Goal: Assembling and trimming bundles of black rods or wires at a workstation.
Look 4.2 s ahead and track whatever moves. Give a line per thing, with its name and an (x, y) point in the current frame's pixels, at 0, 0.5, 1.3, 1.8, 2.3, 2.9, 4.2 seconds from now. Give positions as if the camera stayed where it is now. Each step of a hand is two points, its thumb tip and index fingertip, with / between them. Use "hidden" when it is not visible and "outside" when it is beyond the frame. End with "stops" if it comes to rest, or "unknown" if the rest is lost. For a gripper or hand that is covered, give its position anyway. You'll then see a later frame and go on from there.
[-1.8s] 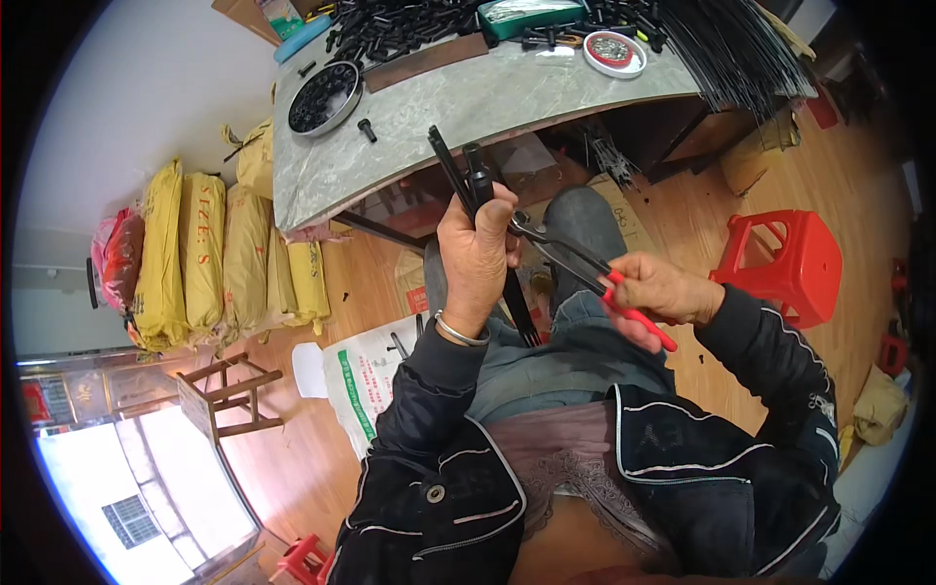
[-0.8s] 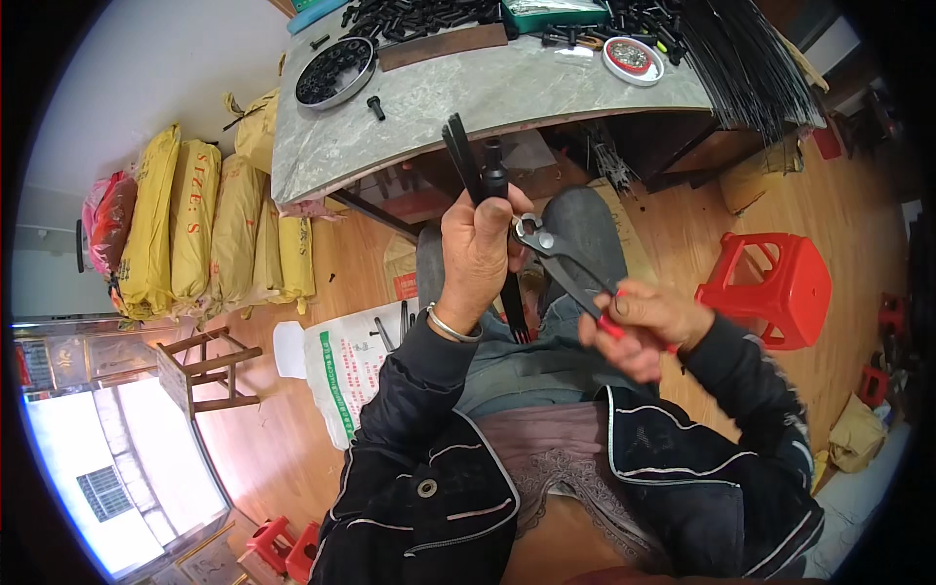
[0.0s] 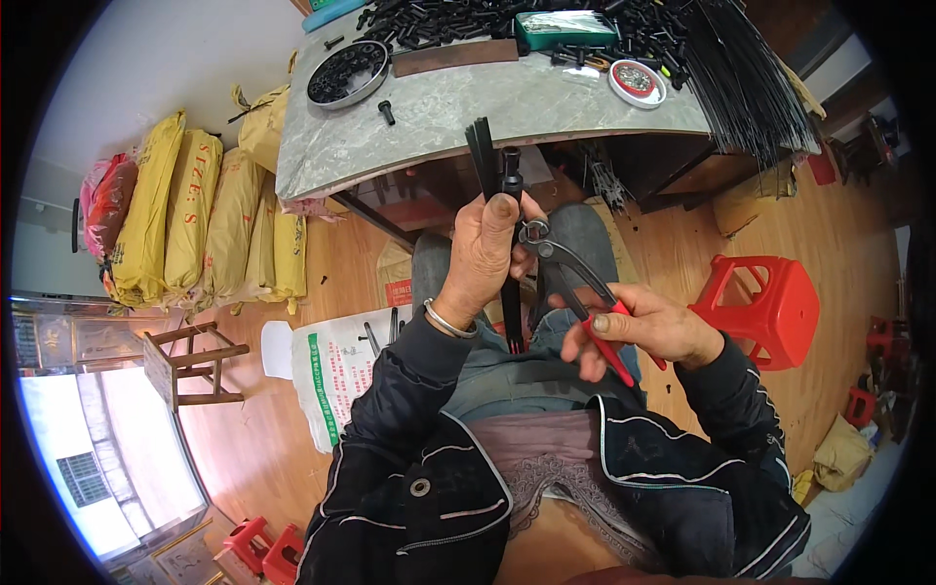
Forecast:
red-handled pincers: (581, 292) (569, 281) (618, 72) (652, 38) (542, 159) (516, 169) (525, 200)
bundle of black rods: (497, 237) (498, 231) (509, 206) (515, 212) (472, 224) (455, 237) (463, 237)
left hand: (500, 193)/(537, 227) (496, 178)/(535, 219) (508, 151)/(532, 179) (519, 156)/(542, 181) (465, 175)/(496, 169) (451, 184)/(478, 184) (450, 181)/(496, 188)
right hand: (593, 318)/(557, 303) (565, 306)/(564, 332) (627, 78)/(634, 73) (644, 58)/(648, 69) (525, 157)/(520, 187) (482, 184)/(474, 195) (488, 199)/(487, 205)

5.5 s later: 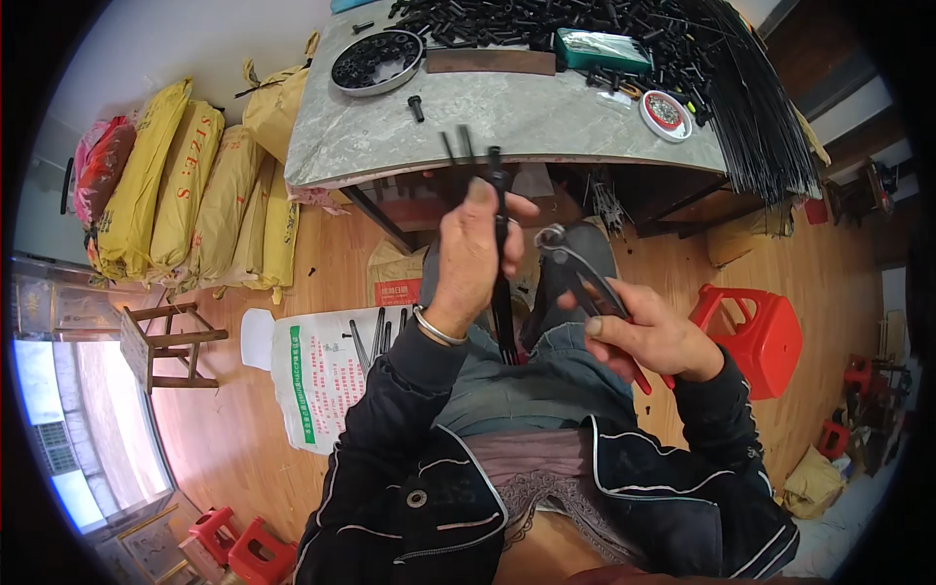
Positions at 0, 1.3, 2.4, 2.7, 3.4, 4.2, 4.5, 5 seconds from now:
red-handled pincers: (600, 300) (628, 298) (575, 151) (574, 116) (585, 123) stops
bundle of black rods: (490, 249) (515, 248) (490, 239) (396, 179) (656, 256) (535, 279) (541, 287) (546, 278)
left hand: (492, 185)/(538, 222) (504, 178)/(556, 235) (484, 147)/(493, 175) (312, 93)/(349, 126) (571, 261)/(586, 280) (545, 229)/(535, 230) (527, 215)/(534, 238) (536, 217)/(533, 222)
right hand: (592, 317)/(568, 297) (602, 314)/(590, 314) (561, 176)/(583, 163) (552, 131)/(573, 115) (661, 238)/(651, 248) (531, 253)/(543, 247) (539, 255)/(550, 254) (566, 215)/(556, 208)

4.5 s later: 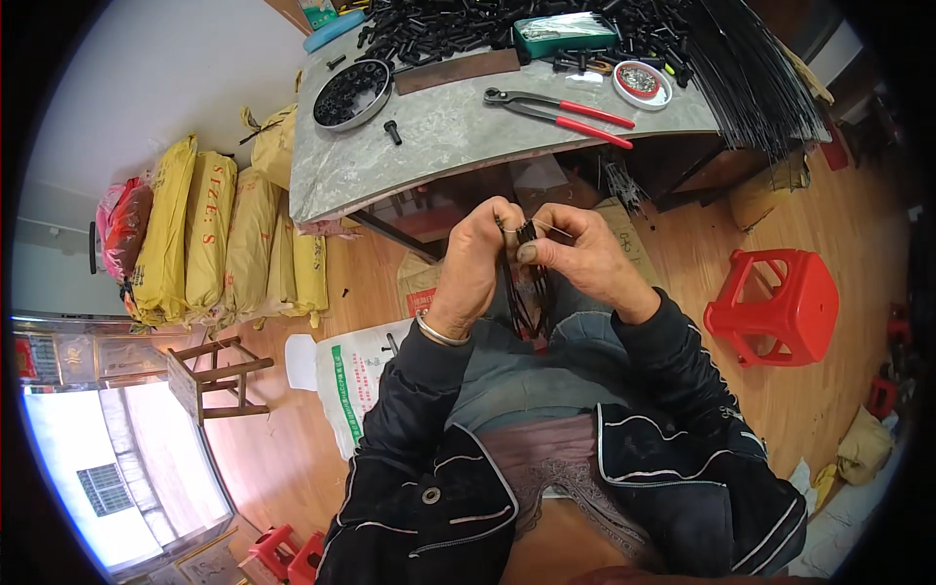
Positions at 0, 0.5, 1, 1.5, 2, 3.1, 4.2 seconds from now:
bundle of black rods: (526, 284) (527, 276) (532, 276) (540, 283) (532, 286) (503, 243) (523, 259)
left hand: (496, 218)/(514, 238) (507, 219)/(510, 223) (509, 204)/(515, 221) (525, 219)/(522, 236) (536, 209)/(534, 222) (361, 97)/(354, 92) (485, 174)/(505, 170)
right hand: (523, 253)/(536, 250) (537, 211)/(530, 205) (540, 233)/(534, 237) (552, 236)/(550, 240) (525, 243)/(531, 232) (501, 227)/(500, 215) (506, 218)/(512, 231)

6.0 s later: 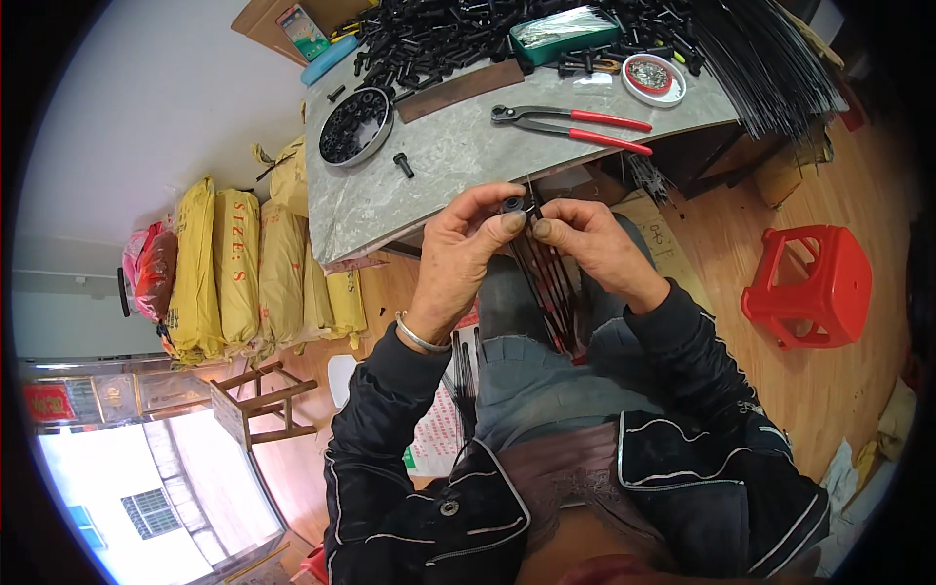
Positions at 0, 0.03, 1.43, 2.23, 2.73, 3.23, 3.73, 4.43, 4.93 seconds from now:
bundle of black rods: (548, 281) (549, 281) (572, 310) (549, 309) (541, 303) (545, 312) (544, 323) (541, 319) (541, 331)
black plastic ring cap: (512, 208) (512, 208) (539, 250) (507, 240) (491, 257) (494, 258) (499, 274) (502, 260) (504, 285)
left hand: (518, 216)/(518, 189) (517, 218)/(517, 190) (543, 267)/(547, 230) (528, 241)/(515, 227) (515, 259)/(503, 247) (511, 265)/(504, 250) (530, 279)/(533, 280) (477, 258)/(522, 256) (457, 252)/(514, 289)
right hand: (536, 225)/(531, 233) (535, 226)/(531, 235) (548, 277)/(559, 276) (516, 262)/(537, 263) (526, 264)/(527, 264) (531, 278)/(534, 283) (533, 302)/(539, 298) (539, 258)/(526, 219) (533, 237)/(540, 247)

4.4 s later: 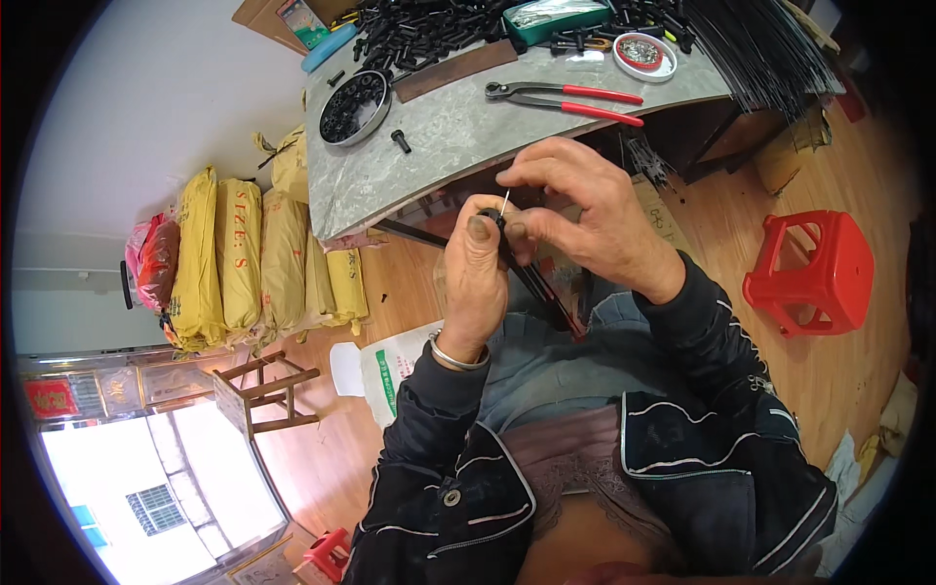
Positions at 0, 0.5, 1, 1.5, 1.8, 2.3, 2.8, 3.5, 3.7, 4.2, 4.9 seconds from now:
red-handled pincers: (563, 98) (563, 98) (554, 82) (584, 183) (585, 208) (578, 274) (595, 281) (593, 243) (581, 286) (585, 284) (606, 138)
bundle of black rods: (532, 278) (533, 292) (513, 290) (518, 292) (519, 293) (515, 288) (518, 302) (514, 303) (516, 304) (522, 300) (527, 293)
black plastic ring cap: (491, 219) (495, 245) (475, 234) (493, 222) (495, 224) (478, 232) hidden hidden hidden (507, 247) (495, 247)
left hand: (465, 215)/(512, 218) (447, 213)/(505, 251) (427, 211)/(498, 212) (445, 196)/(517, 203) (453, 198)/(520, 211) (435, 201)/(503, 225) (476, 211)/(520, 235) (460, 217)/(517, 240) (459, 218)/(518, 241) (468, 210)/(529, 241) (460, 215)/(515, 240)
right hand: (529, 218)/(514, 179) (524, 201)/(531, 211) (564, 91)/(578, 84) (634, 179)/(619, 158) (628, 228)/(623, 210) (597, 282)/(604, 291) (625, 312)/(616, 307) (627, 278)/(616, 247) (594, 310)/(592, 319) (590, 305)/(588, 322) (627, 142)/(625, 131)

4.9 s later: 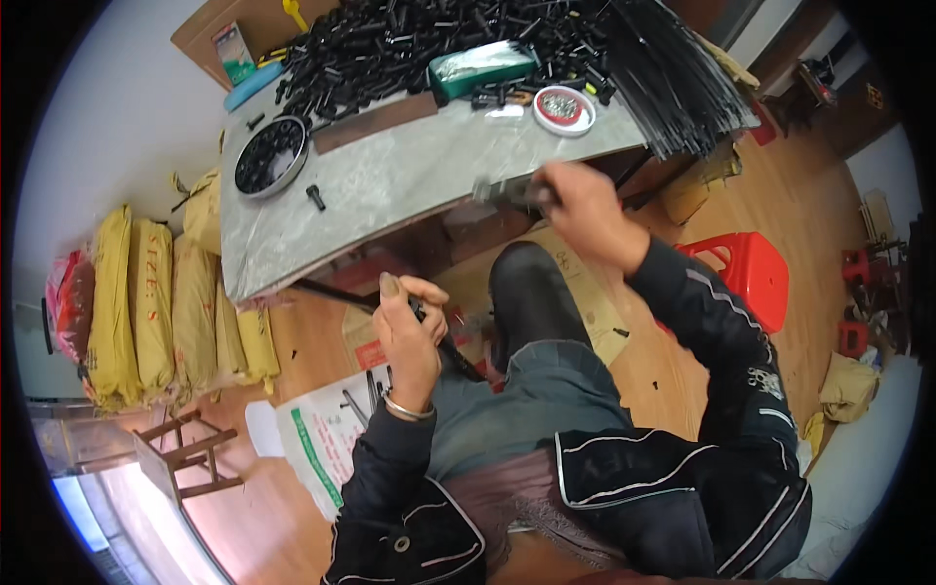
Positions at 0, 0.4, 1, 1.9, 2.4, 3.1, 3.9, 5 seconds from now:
red-handled pincers: (526, 193) (552, 91) (557, 87) (491, 210) (449, 248) (437, 271) (440, 272) (463, 299)
bundle of black rods: (452, 352) (447, 339) (454, 339) (449, 335) (453, 351) (426, 361) stops
black plastic ring cap: (417, 309) (417, 299) (428, 298) (424, 276) (425, 310) (392, 308) stops
left hand: (382, 277)/(436, 300) (384, 267)/(438, 292) (398, 265)/(450, 290) (425, 281)/(441, 238) (428, 312)/(407, 263) (380, 310)/(402, 273) (384, 308)/(409, 270) (351, 282)/(412, 292)
right hand: (546, 197)/(545, 186) (556, 102)/(564, 97) (562, 100)/(570, 94) (470, 226)/(485, 254) (419, 264)/(423, 262) (411, 296)/(411, 301) (413, 293)/(412, 297) (450, 325)/(426, 306)

